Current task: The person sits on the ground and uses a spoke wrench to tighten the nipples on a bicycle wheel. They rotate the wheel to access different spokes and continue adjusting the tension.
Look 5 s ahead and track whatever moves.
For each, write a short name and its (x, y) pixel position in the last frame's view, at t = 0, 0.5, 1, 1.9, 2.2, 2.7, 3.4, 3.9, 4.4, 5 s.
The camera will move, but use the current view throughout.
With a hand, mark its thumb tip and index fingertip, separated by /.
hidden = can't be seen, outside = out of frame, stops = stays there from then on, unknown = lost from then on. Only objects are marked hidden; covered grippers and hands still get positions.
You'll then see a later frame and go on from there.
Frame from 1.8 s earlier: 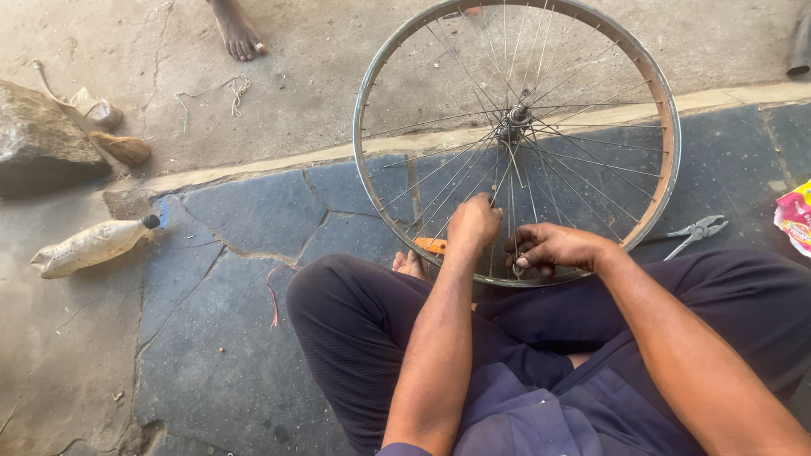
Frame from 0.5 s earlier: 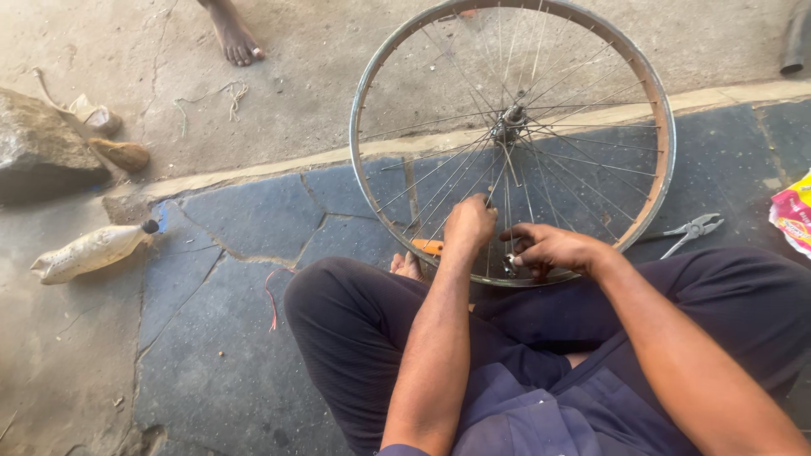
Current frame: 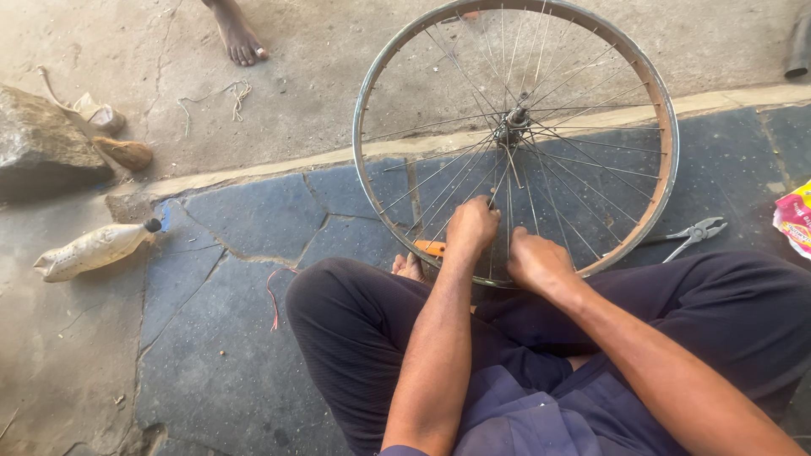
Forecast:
right hand: (516, 261)/(521, 245) (504, 263)/(513, 246) (522, 261)/(502, 234) (520, 263)/(507, 240) (519, 252)/(526, 241) (512, 261)/(521, 247) (513, 256)/(511, 241) (515, 259)/(513, 241) (521, 259)/(513, 248) (520, 263)/(518, 240)

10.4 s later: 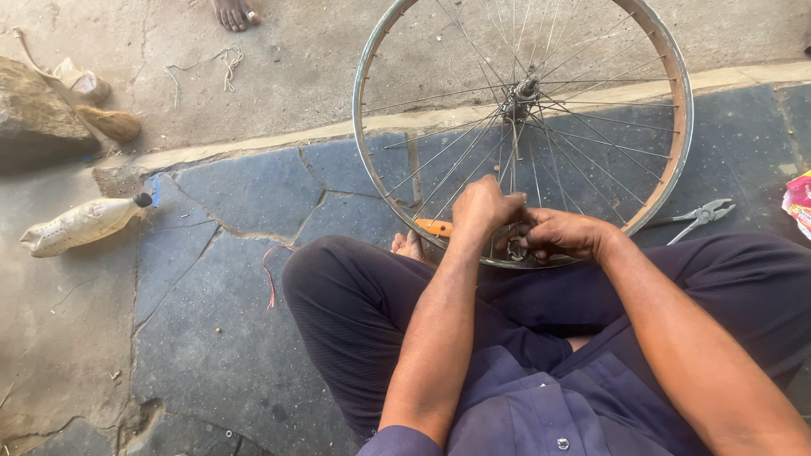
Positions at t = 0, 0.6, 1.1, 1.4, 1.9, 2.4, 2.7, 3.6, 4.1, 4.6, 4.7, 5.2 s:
metal spoked bicycle wheel: (522, 109) (521, 109) (523, 110) (523, 109) (525, 109) (526, 112) (528, 109) (518, 124) stops
right hand: (521, 245)/(499, 228) (509, 242)/(513, 227) (514, 247)/(523, 227) (518, 248)/(504, 230) (521, 244)/(510, 242) (524, 245)/(504, 219) (505, 247)/(500, 221) (505, 238)/(502, 230) (505, 249)/(504, 235) (509, 245)/(508, 230) (511, 241)/(515, 230) (508, 239)/(508, 233)

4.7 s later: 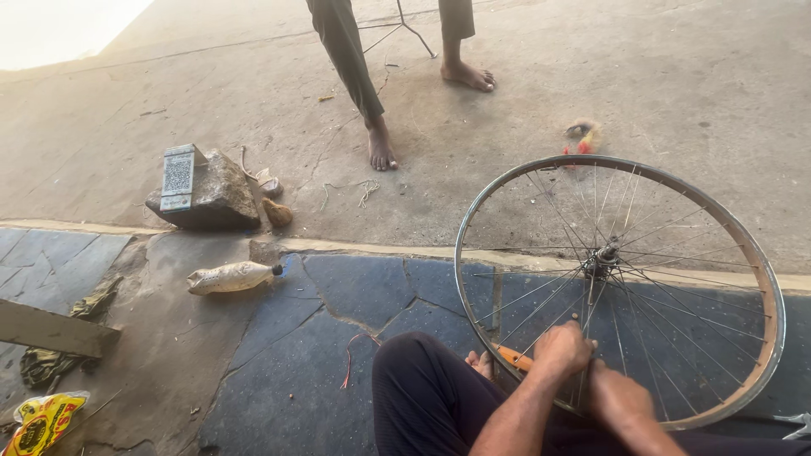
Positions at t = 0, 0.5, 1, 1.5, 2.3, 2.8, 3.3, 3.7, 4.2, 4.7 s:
metal spoked bicycle wheel: (611, 276) (609, 277) (605, 278) (602, 290) (601, 267) (607, 272) (615, 266) stops
right hand: (592, 386)/(596, 376) (588, 384)/(589, 378) (590, 382)/(595, 371) (586, 381)/(579, 381) (598, 385)/(581, 364) (599, 392)/(580, 370) (591, 389)/(595, 375) (606, 387)/(591, 382) (589, 377)/(593, 361) (587, 379)/(589, 371)

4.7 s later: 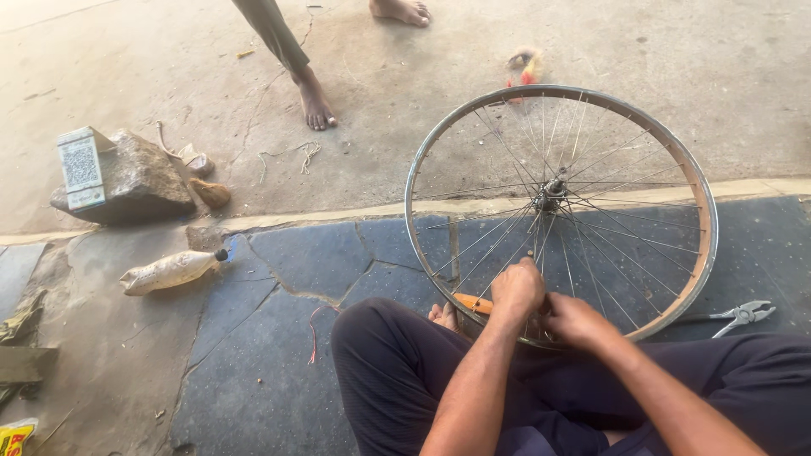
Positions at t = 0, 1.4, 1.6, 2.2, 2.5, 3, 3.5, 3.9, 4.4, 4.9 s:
metal spoked bicycle wheel: (556, 205) (560, 220) (561, 217) (557, 228) (554, 225) (556, 227) (555, 220) (555, 224) (554, 230) (547, 221)
small round metal spoke wrench: hidden hidden hidden hidden (544, 337) hidden hidden hidden hidden (565, 330)
left hand: (534, 278)/(527, 274) (555, 282)/(511, 234) (550, 284)/(509, 234) (550, 291)/(510, 243) (549, 289)/(510, 243) (548, 291)/(510, 243) (534, 283)/(506, 235) (536, 293)/(504, 249) (506, 283)/(514, 266) (513, 280)/(499, 256)
right hand: (541, 321)/(544, 312) (547, 335)/(558, 331) (549, 333)/(559, 328) (555, 332)/(560, 331) (542, 338)/(553, 317) (530, 359)/(534, 328) (543, 356)/(537, 338) (556, 344)/(544, 333) (550, 342)/(544, 340) (562, 320)/(549, 319)

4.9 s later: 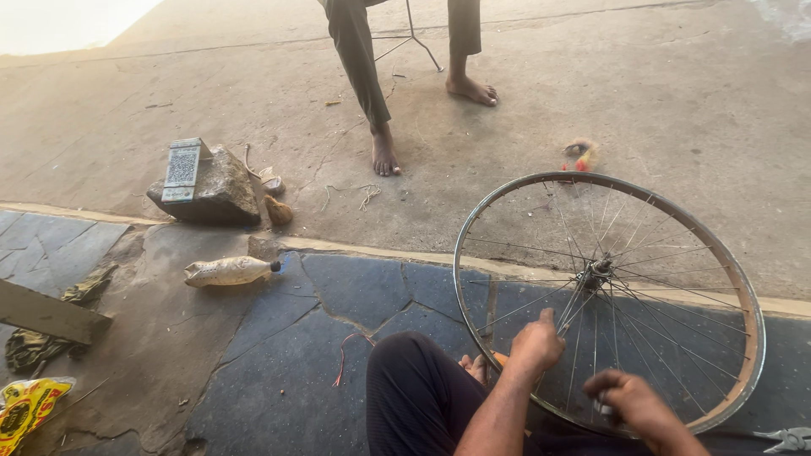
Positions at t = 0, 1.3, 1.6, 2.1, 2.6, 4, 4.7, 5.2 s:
metal spoked bicycle wheel: (602, 289) (607, 290) (609, 289) (609, 282) (619, 272) (618, 269) (622, 274) (624, 274)
small round metal spoke wrench: (603, 405) (604, 385) (604, 382) (609, 363) (628, 356) (646, 360) (569, 385) (573, 382)
left hand: (559, 340)/(546, 314) (568, 357)/(555, 354) (577, 364)/(562, 363) (577, 361)/(564, 354) (588, 352)/(575, 341) (586, 345)/(577, 340) stops
right hand: (601, 395)/(587, 390) (597, 381)/(595, 377) (600, 374)/(594, 373) (612, 357)/(605, 354) (634, 349)/(622, 343) (635, 353)/(626, 350) (573, 386)/(565, 376) (575, 379)/(565, 375)

